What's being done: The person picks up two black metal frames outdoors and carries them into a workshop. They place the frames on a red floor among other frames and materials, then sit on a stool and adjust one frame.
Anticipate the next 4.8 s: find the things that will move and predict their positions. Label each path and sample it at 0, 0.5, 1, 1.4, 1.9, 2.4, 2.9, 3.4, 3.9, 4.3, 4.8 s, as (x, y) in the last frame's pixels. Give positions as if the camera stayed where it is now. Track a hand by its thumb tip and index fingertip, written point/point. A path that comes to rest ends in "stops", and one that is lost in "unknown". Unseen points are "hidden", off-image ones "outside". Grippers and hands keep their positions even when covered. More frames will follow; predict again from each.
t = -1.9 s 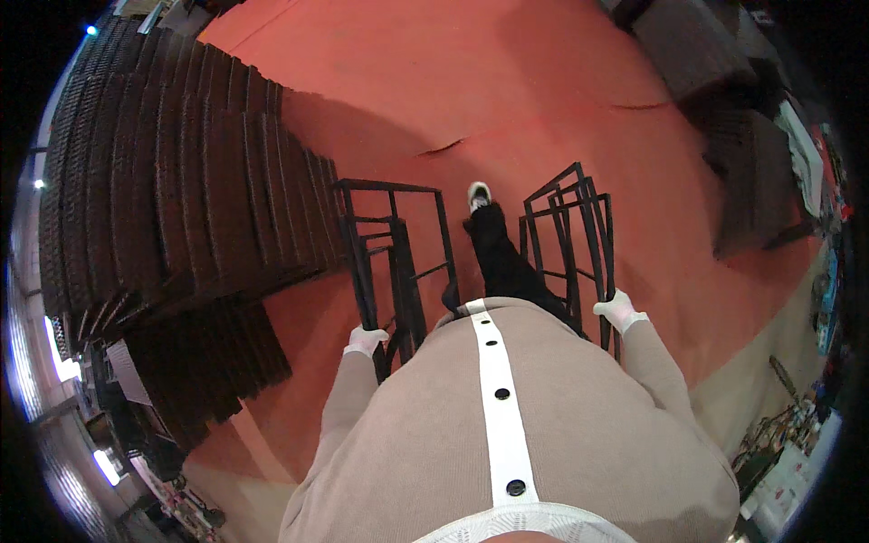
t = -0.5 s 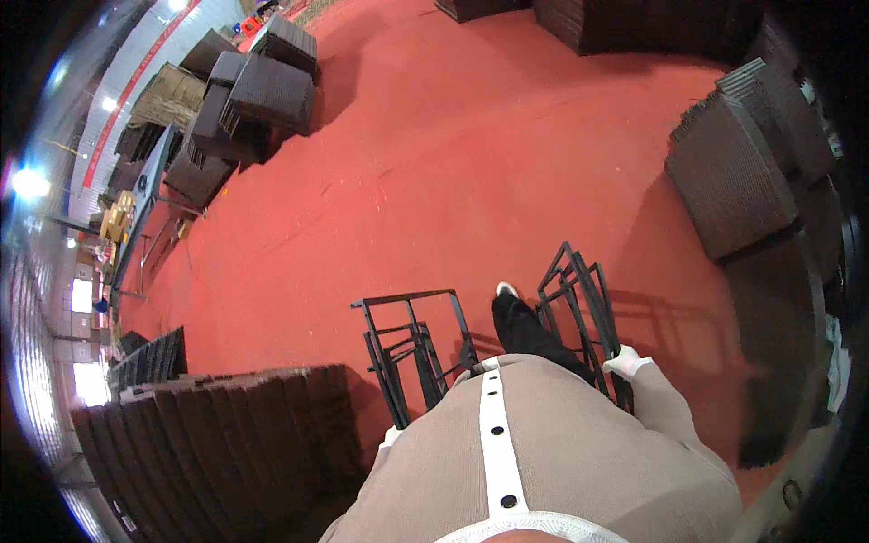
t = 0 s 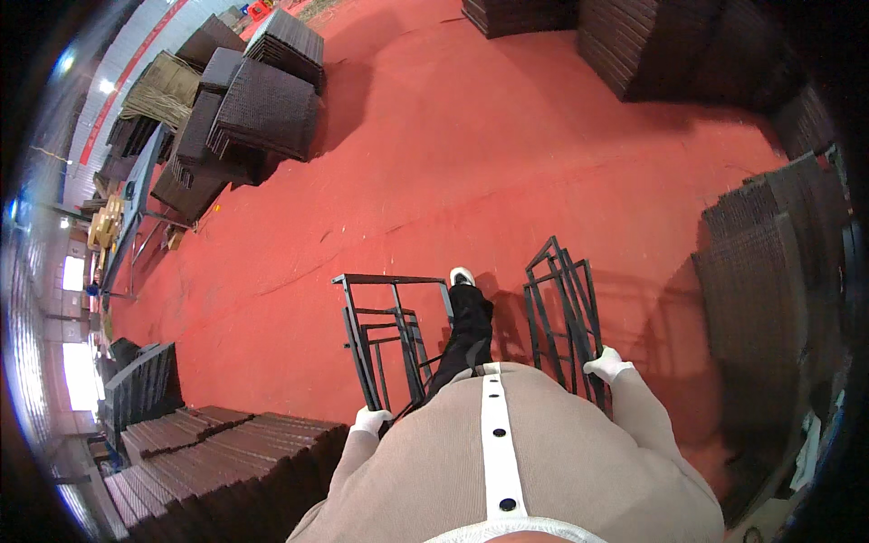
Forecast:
bundle of black metal frames: (391, 339) (370, 240) (347, 155) (344, 94) (340, 58) (337, 23) (334, 4) outside (308, 3) (292, 10) (262, 12)
bundle of black metal frames: (563, 315) (506, 216) (466, 118) (444, 67) (426, 25) outside outside outside outside outside outside
left hand: (389, 417)/(388, 411) (360, 298)/(358, 299) (328, 201)/(326, 204) (330, 120)/(328, 124) (327, 73)/(325, 76) (330, 30)/(329, 34) (328, 9)/(327, 11) outside/(320, 0) outside/(313, 2) (298, 3)/(298, 6) (270, 3)/(270, 7)
right hand: (584, 373)/(589, 361) (529, 255)/(536, 251) (487, 143)/(493, 144) (457, 82)/(465, 84) (437, 28)/(442, 29) outside outside outside outside outside outside

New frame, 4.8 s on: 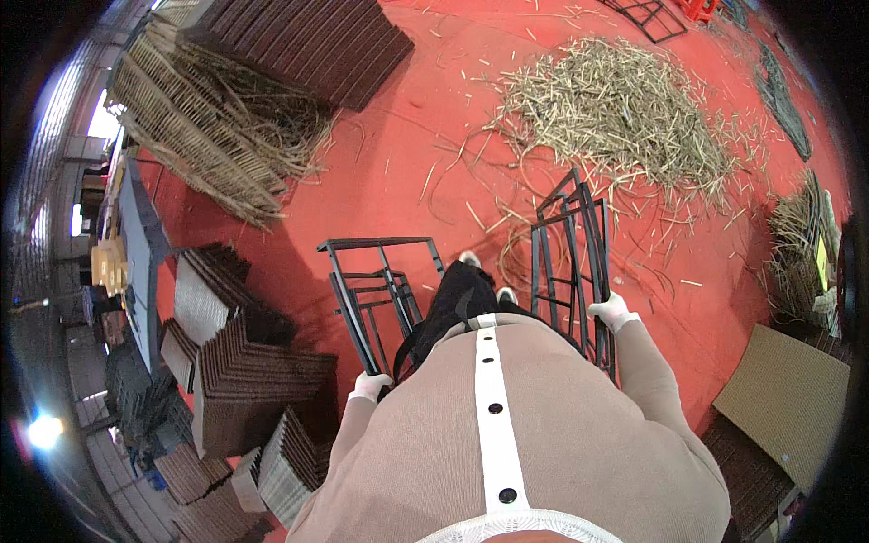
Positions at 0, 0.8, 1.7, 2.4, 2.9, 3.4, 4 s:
bundle of black metal frames: (380, 299) (397, 50) outside outside outside outside outside
bundle of black metal frames: (573, 261) (552, 62) outside outside outside outside (664, 18)
left hand: (391, 378)/(388, 371) (372, 131)/(369, 131) outside outside outside outside outside
right hand: (590, 309)/(593, 300) (572, 103)/(578, 103) (584, 14)/(590, 19) outside outside outside outside

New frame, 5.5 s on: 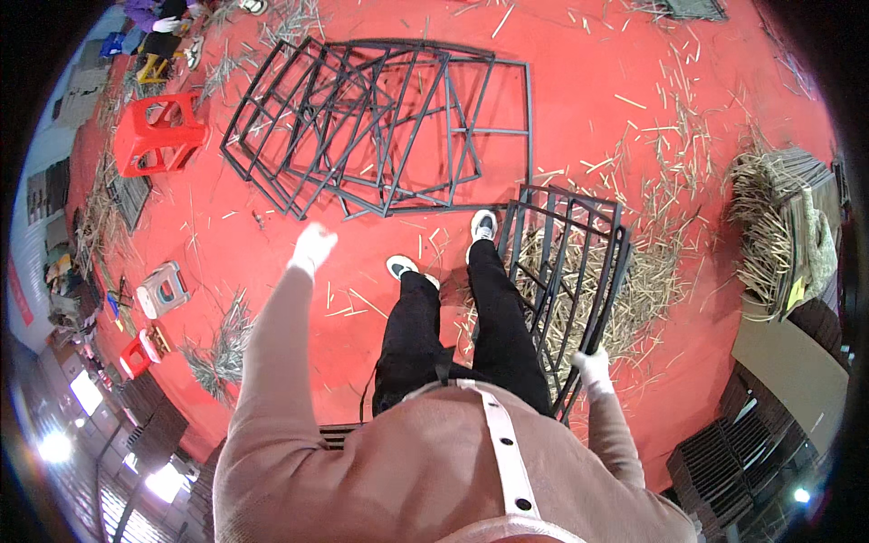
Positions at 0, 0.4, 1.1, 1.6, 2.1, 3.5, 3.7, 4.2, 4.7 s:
bundle of black metal frames: (563, 282) (600, 248) (515, 114) (466, 145) (465, 109) stops
single black metal frame: hidden hidden hidden (431, 106) (618, 156) (684, 343) (703, 323) (721, 242) (745, 128)
left hand: (335, 236)/(325, 235) (366, 359)/(363, 363) (407, 413)/(409, 416) (412, 419)/(413, 420) (379, 400)/(379, 401) (543, 275)/(530, 273) (580, 264)/(565, 257) (619, 119)/(607, 120) (592, 17)/(589, 21)
right hand: (574, 354)/(579, 345) (637, 260)/(640, 251) (470, 94)/(487, 89) (441, 88)/(448, 89) (677, 210)/(678, 220) (692, 378)/(672, 388) (711, 351)/(690, 357) (728, 287)/(719, 304) (765, 165)/(760, 183)

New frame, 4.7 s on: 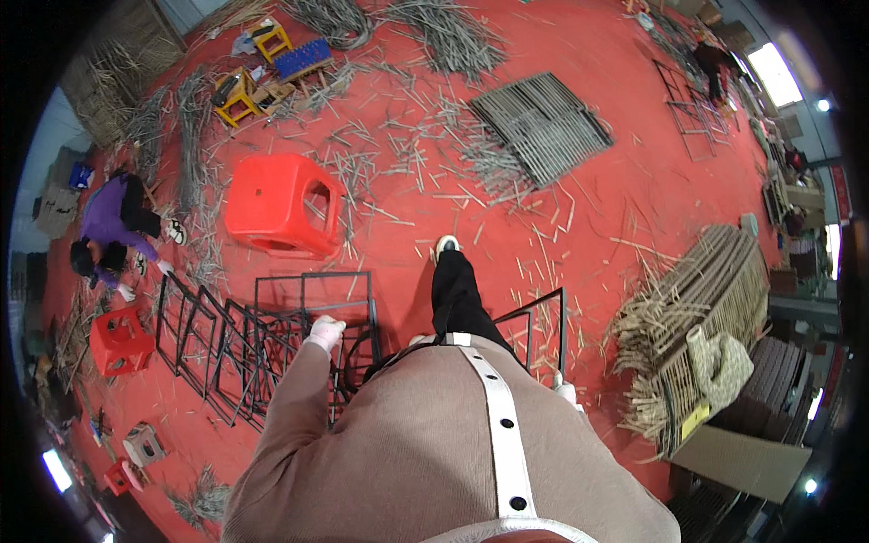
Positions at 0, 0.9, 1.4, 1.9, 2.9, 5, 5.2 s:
single black metal frame: (536, 337) (471, 60) (359, 28) (246, 24) (215, 53) (335, 59) (349, 43)
red plastic stool: (282, 205) (281, 207) (277, 201) (270, 189) stops
left hand: (344, 321)/(341, 326) (314, 201)/(315, 208) (313, 139)/(315, 150) (279, 122)/(277, 137) (249, 54)/(229, 63) (339, 52)/(337, 54) (345, 45)/(340, 47)
right hand: (556, 370)/(551, 387) (503, 52)/(517, 61) (382, 10)/(392, 12) outside (183, 51)/(186, 54) (252, 68)/(262, 69) (258, 68)/(265, 69)

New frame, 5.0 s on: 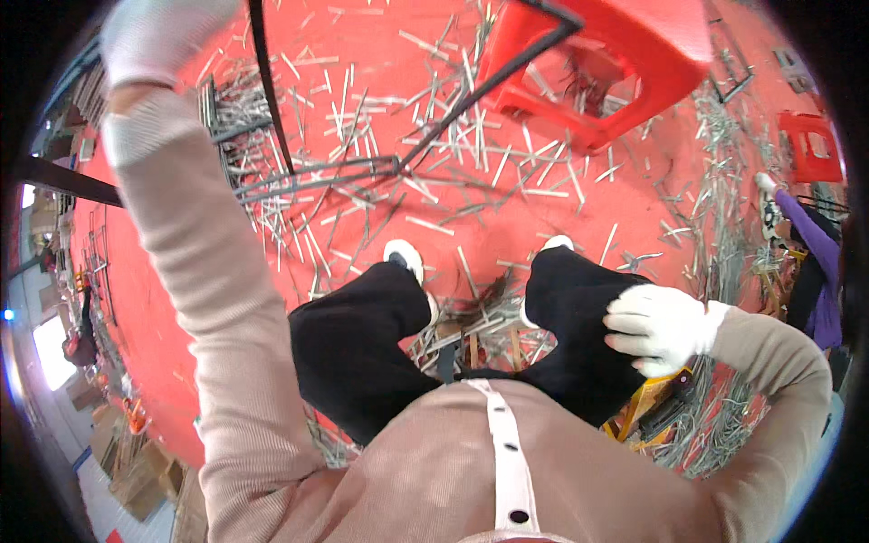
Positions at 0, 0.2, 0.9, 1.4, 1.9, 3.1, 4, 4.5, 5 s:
single black metal frame: (312, 95) (243, 165) (241, 370) (326, 515) (591, 260) (558, 194) (486, 165) (471, 160) (465, 166)
left hand: outside (207, 49)/(217, 17) (440, 199)/(417, 190) (553, 405)/(567, 415) (539, 193)/(524, 191) (648, 128)/(636, 125) unknown
right hand: (639, 363)/(617, 339) (627, 351)/(612, 329) (509, 473)/(542, 441) unknown

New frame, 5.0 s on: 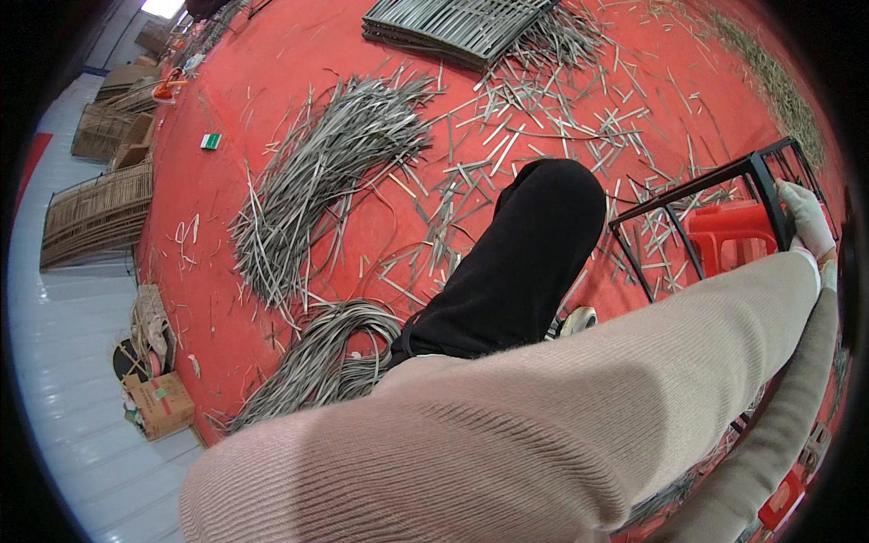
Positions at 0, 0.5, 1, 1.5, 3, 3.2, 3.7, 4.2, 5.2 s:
single black metal frame: (706, 238) (707, 238) (707, 239) (708, 240) (706, 243) (706, 240) (705, 239) (705, 239) (737, 310)

